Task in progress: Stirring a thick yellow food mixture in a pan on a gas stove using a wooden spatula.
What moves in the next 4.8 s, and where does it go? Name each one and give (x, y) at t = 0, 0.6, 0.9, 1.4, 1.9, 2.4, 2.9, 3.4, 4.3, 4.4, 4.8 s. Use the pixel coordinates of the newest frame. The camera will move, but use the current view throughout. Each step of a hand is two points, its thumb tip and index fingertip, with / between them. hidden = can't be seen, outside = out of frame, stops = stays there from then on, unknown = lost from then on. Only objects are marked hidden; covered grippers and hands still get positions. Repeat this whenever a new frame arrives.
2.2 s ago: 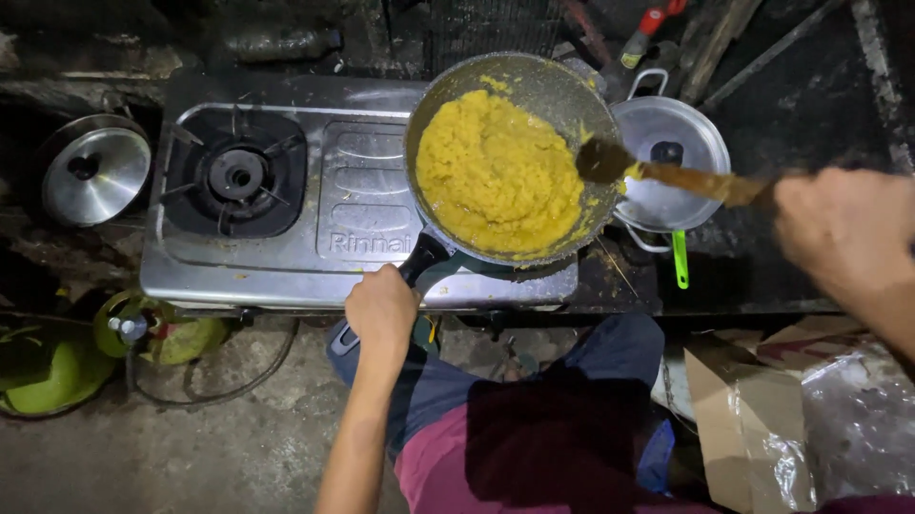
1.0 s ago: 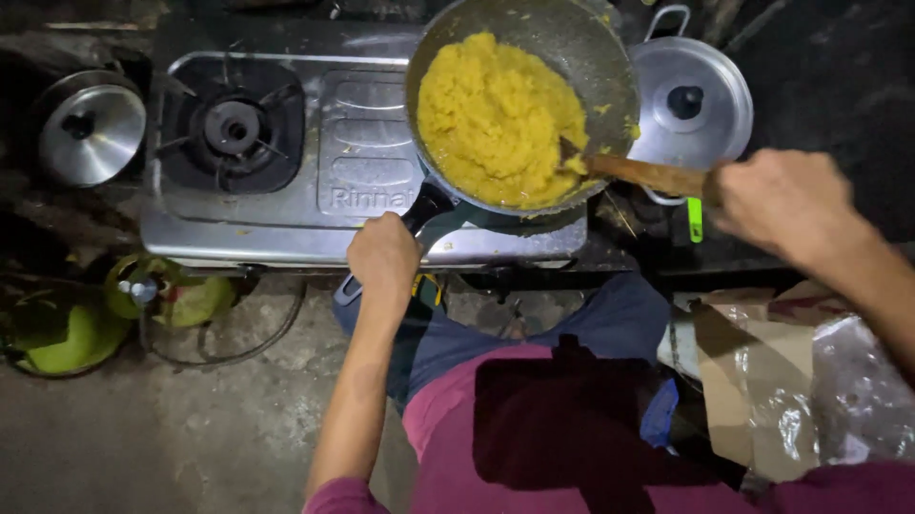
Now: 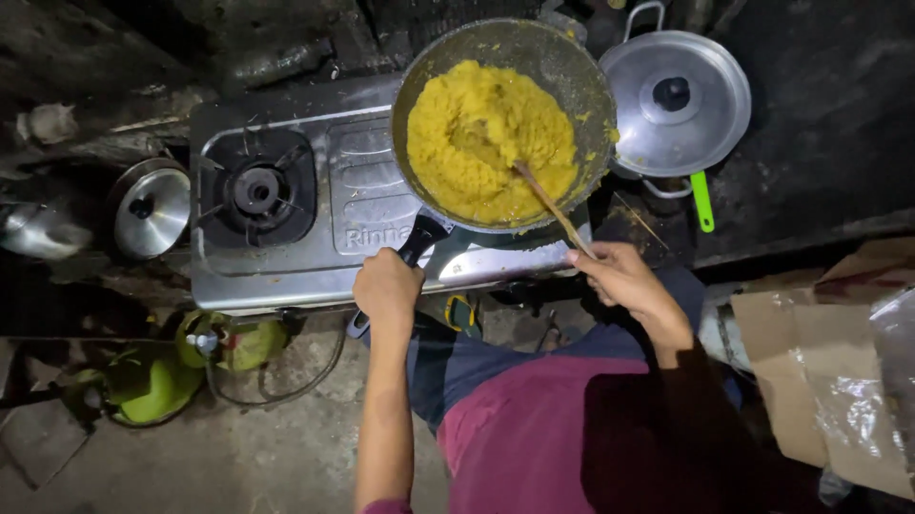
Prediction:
wooden spatula: (543, 198) (575, 175) (649, 159) (605, 150) (585, 170) (645, 155) (589, 203) (531, 205) (656, 156) (664, 139) (618, 147)
right hand: (572, 255)/(576, 268) (611, 261)/(618, 273) (728, 229)/(766, 220) (677, 194)/(688, 180) (648, 215)/(655, 194) (752, 174)/(757, 148) (674, 238)/(680, 220) (563, 256)/(573, 252) (723, 211)/(774, 208) (756, 180)/(803, 180) (697, 183)/(719, 169)

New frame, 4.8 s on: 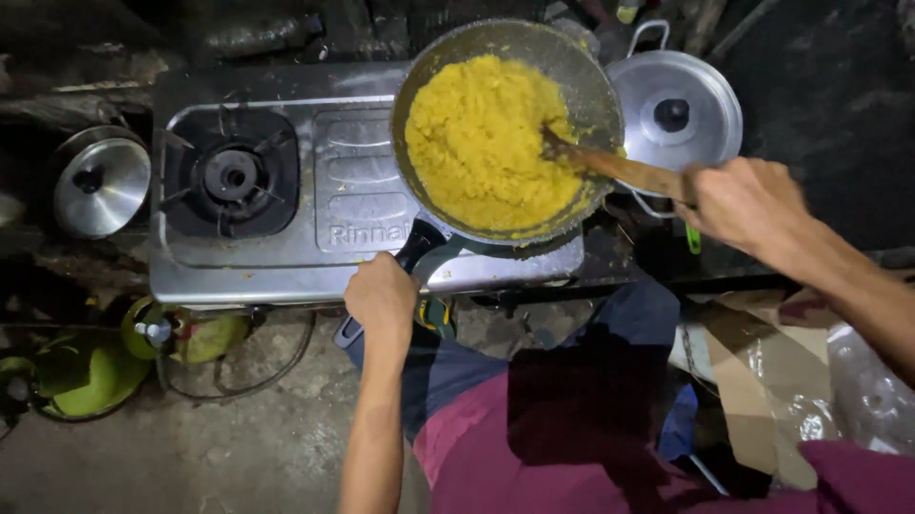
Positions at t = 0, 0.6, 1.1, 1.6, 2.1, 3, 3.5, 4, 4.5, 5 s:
wooden spatula: (618, 168) (622, 194) (583, 197) (577, 199) (577, 198) (577, 215) (567, 201) (635, 218) (634, 180) (625, 168)
left hand: (405, 282)/(388, 279) (401, 279)/(385, 278) (409, 274)/(382, 264) (410, 280)/(386, 275) (411, 275)/(389, 274) (422, 257)/(382, 267) (424, 263)/(384, 273) stops
right hand: (693, 213)/(715, 201) (735, 232)/(754, 222) (677, 254)/(687, 231) (607, 271)/(649, 211) (611, 273)/(629, 228) (619, 293)/(635, 264) (603, 280)/(620, 227) (695, 311)/(718, 262) (705, 272)/(707, 243) (707, 272)/(707, 222)

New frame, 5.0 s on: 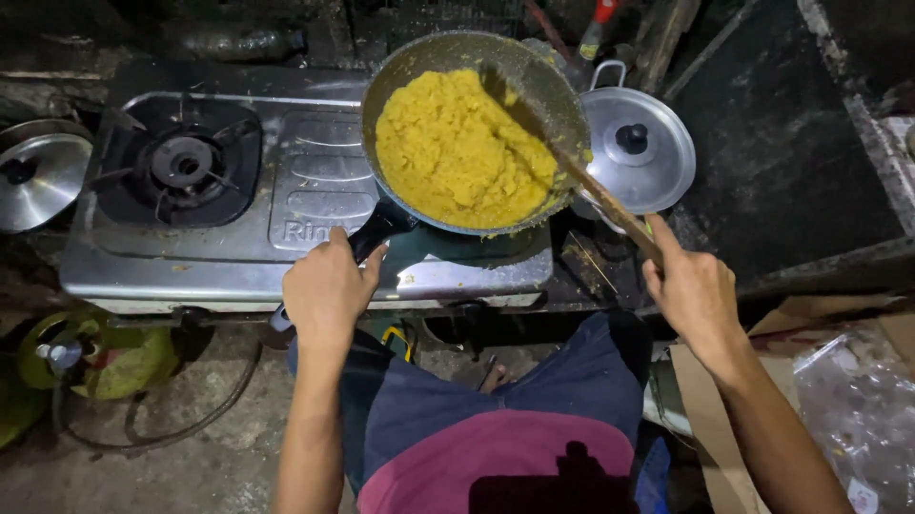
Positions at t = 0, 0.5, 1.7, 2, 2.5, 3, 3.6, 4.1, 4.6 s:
wooden spatula: (573, 168) (576, 177) (623, 276) (649, 241) (647, 279) (620, 311) (628, 307) (602, 290) (636, 219)
right hand: (652, 267)/(649, 220) (661, 273)/(656, 219) (605, 385)/(622, 352) (637, 363)/(660, 327) (627, 390)/(639, 362) (612, 437)/(632, 401) (622, 430)/(641, 394) (604, 422)/(622, 384) (675, 340)/(691, 287)

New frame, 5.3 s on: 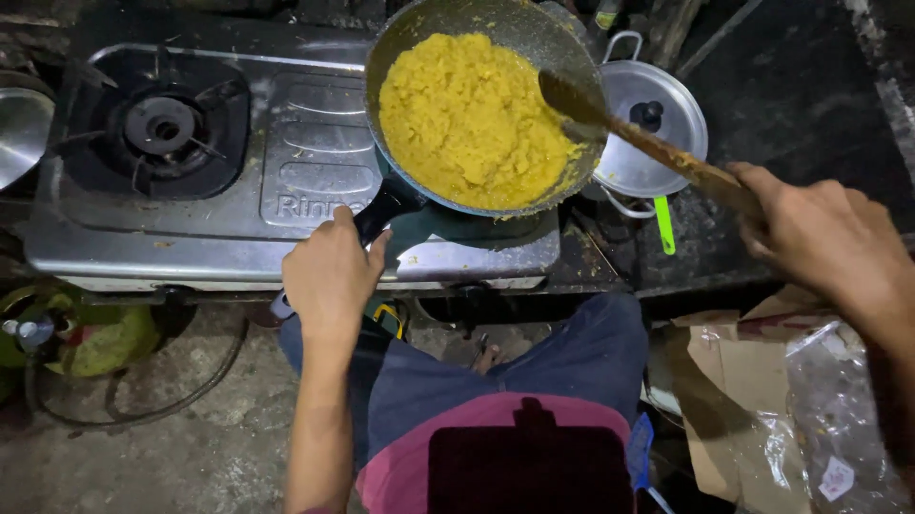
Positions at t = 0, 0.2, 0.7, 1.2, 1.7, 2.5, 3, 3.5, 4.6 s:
wooden spatula: (652, 147) (653, 107) (530, 44) (660, 67) (543, 50) (636, 136) (621, 146) (677, 102) (544, 183)
left hand: (380, 235)/(339, 237) (383, 235)/(340, 235) (341, 245)/(339, 234) (342, 242)/(339, 231) (343, 240)/(339, 232) (347, 249)/(332, 242) (357, 248)/(333, 245) (351, 251)/(331, 251) (343, 250)/(337, 247)
right hand: (761, 227)/(747, 166) (733, 204)/(735, 148) (663, 53)/(666, 38) (778, 147)/(772, 128) (659, 60)/(675, 45) (753, 207)/(748, 167) (745, 198)/(743, 168) (806, 114)/(827, 114) (614, 226)/(624, 201)

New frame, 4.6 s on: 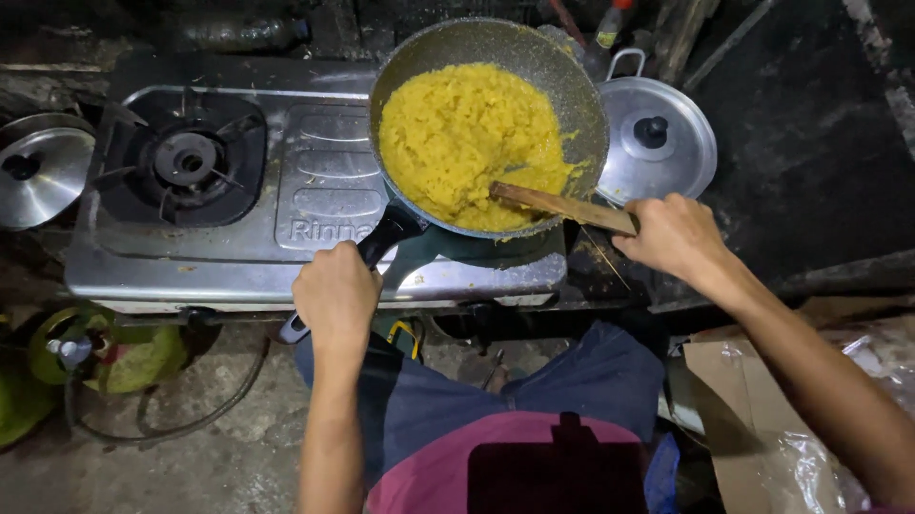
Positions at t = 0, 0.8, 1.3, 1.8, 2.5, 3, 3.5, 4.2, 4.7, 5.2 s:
right hand: (622, 245)/(631, 220) (620, 241)/(631, 218) (614, 243)/(629, 231) (609, 243)/(625, 237) (608, 243)/(626, 238) (608, 244)/(626, 241) (607, 245)/(625, 241) (602, 249)/(622, 246) (601, 252)/(619, 251) (597, 254)/(612, 252)

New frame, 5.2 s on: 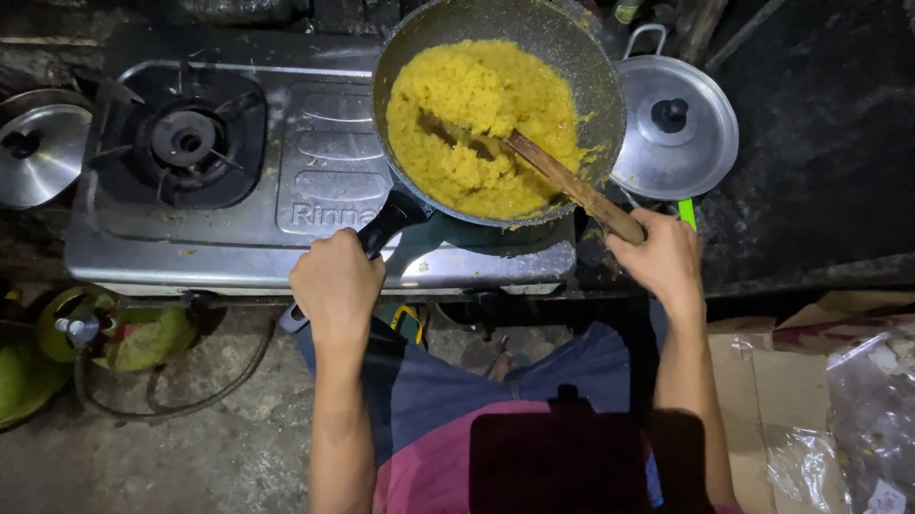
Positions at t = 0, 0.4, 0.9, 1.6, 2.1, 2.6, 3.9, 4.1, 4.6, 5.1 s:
wooden spatula: (558, 174) (560, 161) (559, 141) (663, 120) (636, 195) (548, 164) (541, 161) (542, 148) (564, 158) (634, 197)
right hand: (611, 239)/(627, 237) (605, 246)/(619, 257) (606, 252)/(617, 275) (754, 212)/(798, 200) (723, 268)/(760, 262) (609, 231)/(626, 224) (581, 254)/(591, 268) (586, 245)/(601, 270) (612, 254)/(628, 255) (698, 280)/(735, 274)

